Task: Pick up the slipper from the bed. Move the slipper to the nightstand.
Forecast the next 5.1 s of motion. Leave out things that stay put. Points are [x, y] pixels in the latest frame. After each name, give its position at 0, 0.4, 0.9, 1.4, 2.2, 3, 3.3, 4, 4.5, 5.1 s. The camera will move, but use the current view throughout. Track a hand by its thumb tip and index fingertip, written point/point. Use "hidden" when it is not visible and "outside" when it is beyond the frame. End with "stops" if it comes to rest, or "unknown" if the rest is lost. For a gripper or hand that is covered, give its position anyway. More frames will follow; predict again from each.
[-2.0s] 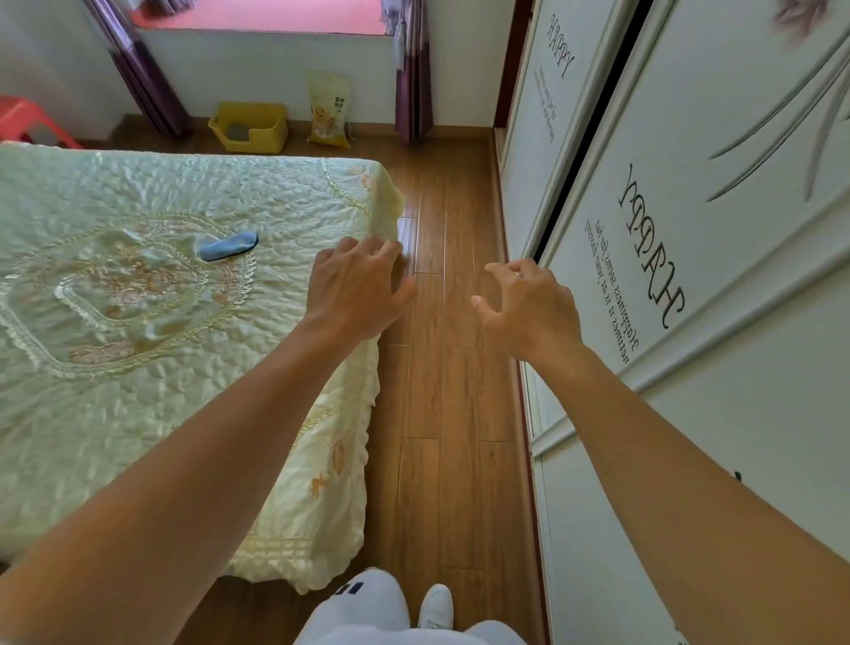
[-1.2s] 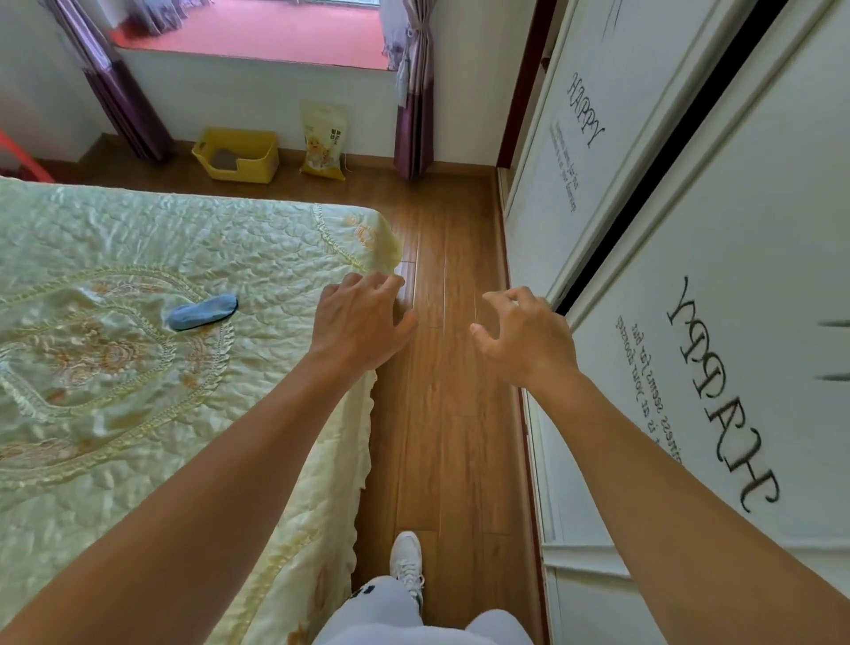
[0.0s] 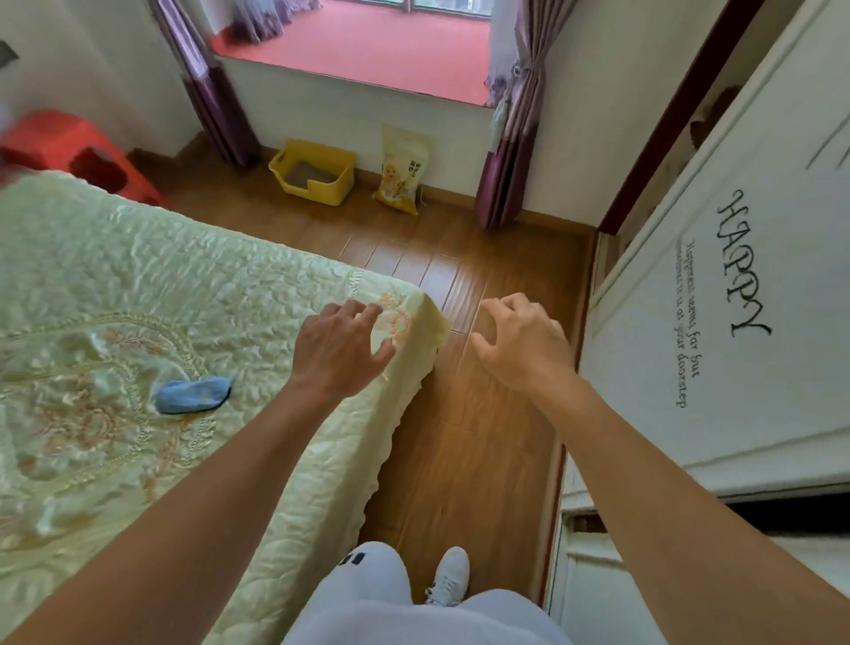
light blue eye mask (slipper-shaped): [193, 395] [193, 395] [193, 395] [193, 395] [193, 395] [183, 393] [162, 363] [34, 277] [19, 268] [17, 285]
left hand: [390, 342]/[376, 313] [279, 315]/[260, 297] [131, 326]/[117, 325] [86, 359]/[62, 363] [191, 415]/[175, 404] [193, 409]/[194, 397] [162, 370]/[166, 372] [41, 271]/[41, 279] [28, 266]/[31, 273] outside/[4, 270]
right hand: [473, 333]/[483, 309] [335, 293]/[341, 265] [180, 296]/[180, 274] [130, 309]/[124, 293] [228, 382]/[212, 375] [218, 389]/[210, 389] [158, 354]/[160, 355] outside outside [59, 258]/outside

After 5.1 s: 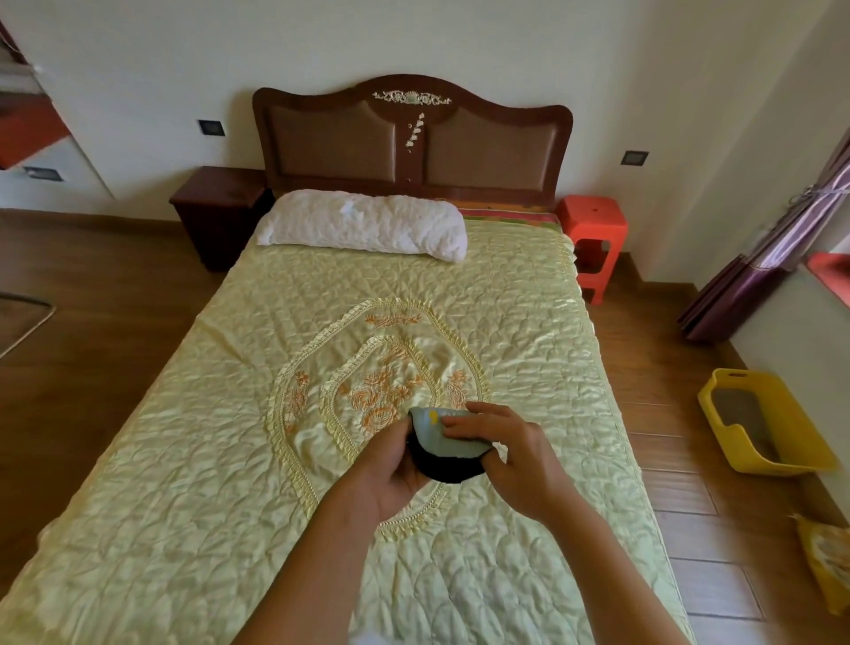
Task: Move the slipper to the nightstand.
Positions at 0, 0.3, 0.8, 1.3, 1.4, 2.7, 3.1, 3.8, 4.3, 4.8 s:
light blue eye mask (slipper-shaped): [448, 444] [437, 437] [418, 459] [329, 538] [301, 571] hidden hidden hidden outside outside
left hand: [429, 418]/[456, 426] [434, 422]/[444, 418] [419, 448]/[415, 435] [329, 526]/[329, 517] [298, 562]/[299, 550] unknown
right hand: [494, 455]/[447, 427] [491, 446]/[438, 428] [442, 452]/[437, 450] [360, 526]/[348, 532] [332, 555]/[318, 562] outside unknown

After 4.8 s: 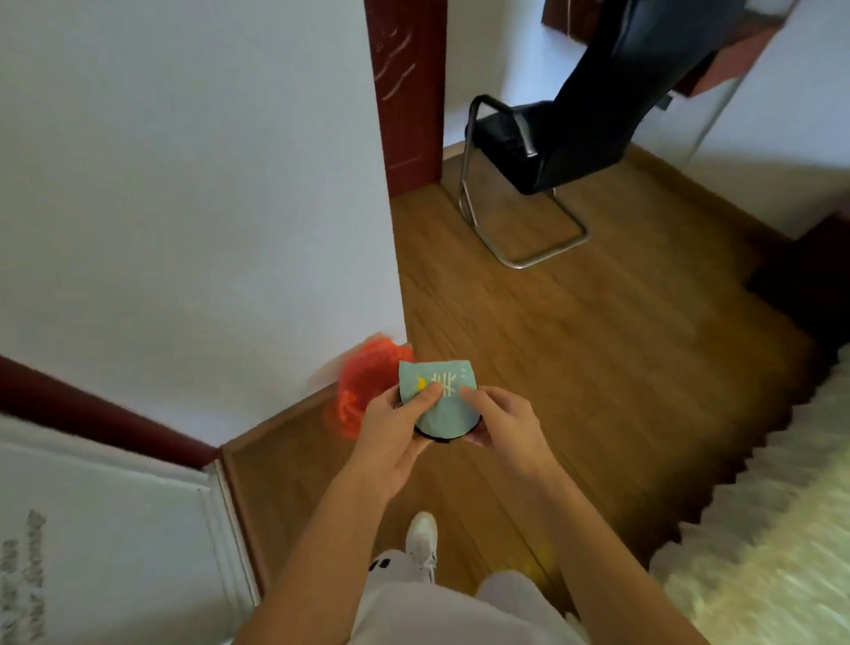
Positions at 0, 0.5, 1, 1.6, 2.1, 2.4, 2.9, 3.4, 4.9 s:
light blue eye mask (slipper-shaped): [440, 399] [571, 325] [802, 282] outside outside outside outside outside outside
left hand: [440, 389]/[436, 377] [577, 316]/[573, 313] [815, 274]/[802, 276] outside outside outside outside outside outside
right hand: [462, 389]/[455, 401] [590, 332]/[582, 337] [839, 285]/[818, 293] outside outside outside outside outside outside

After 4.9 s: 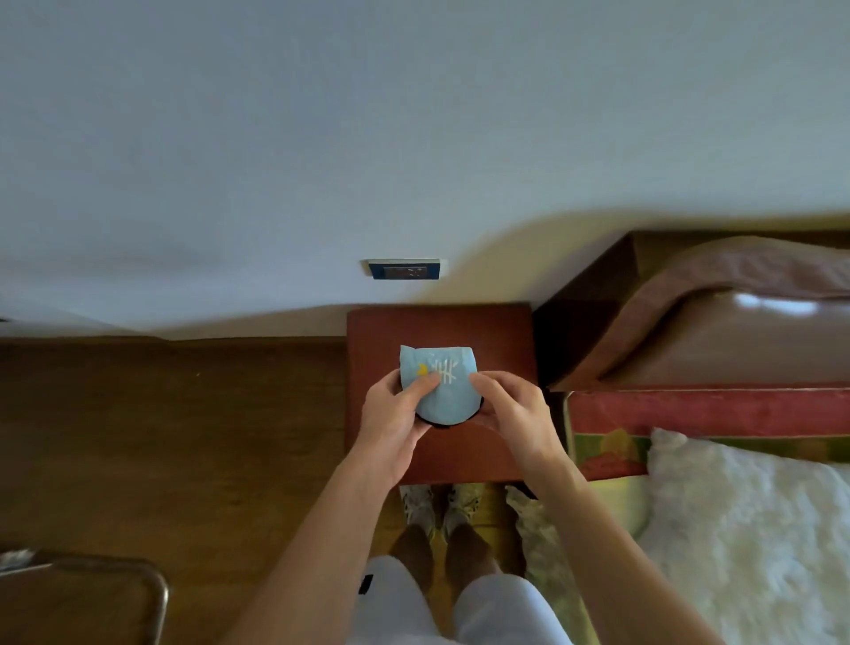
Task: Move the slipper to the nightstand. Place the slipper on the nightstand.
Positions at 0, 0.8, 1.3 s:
left hand: [439, 378]/[434, 367] [449, 386]/[439, 385] [459, 441]/[453, 405]
right hand: [474, 376]/[463, 380] [489, 450]/[494, 425] [489, 457]/[493, 425]

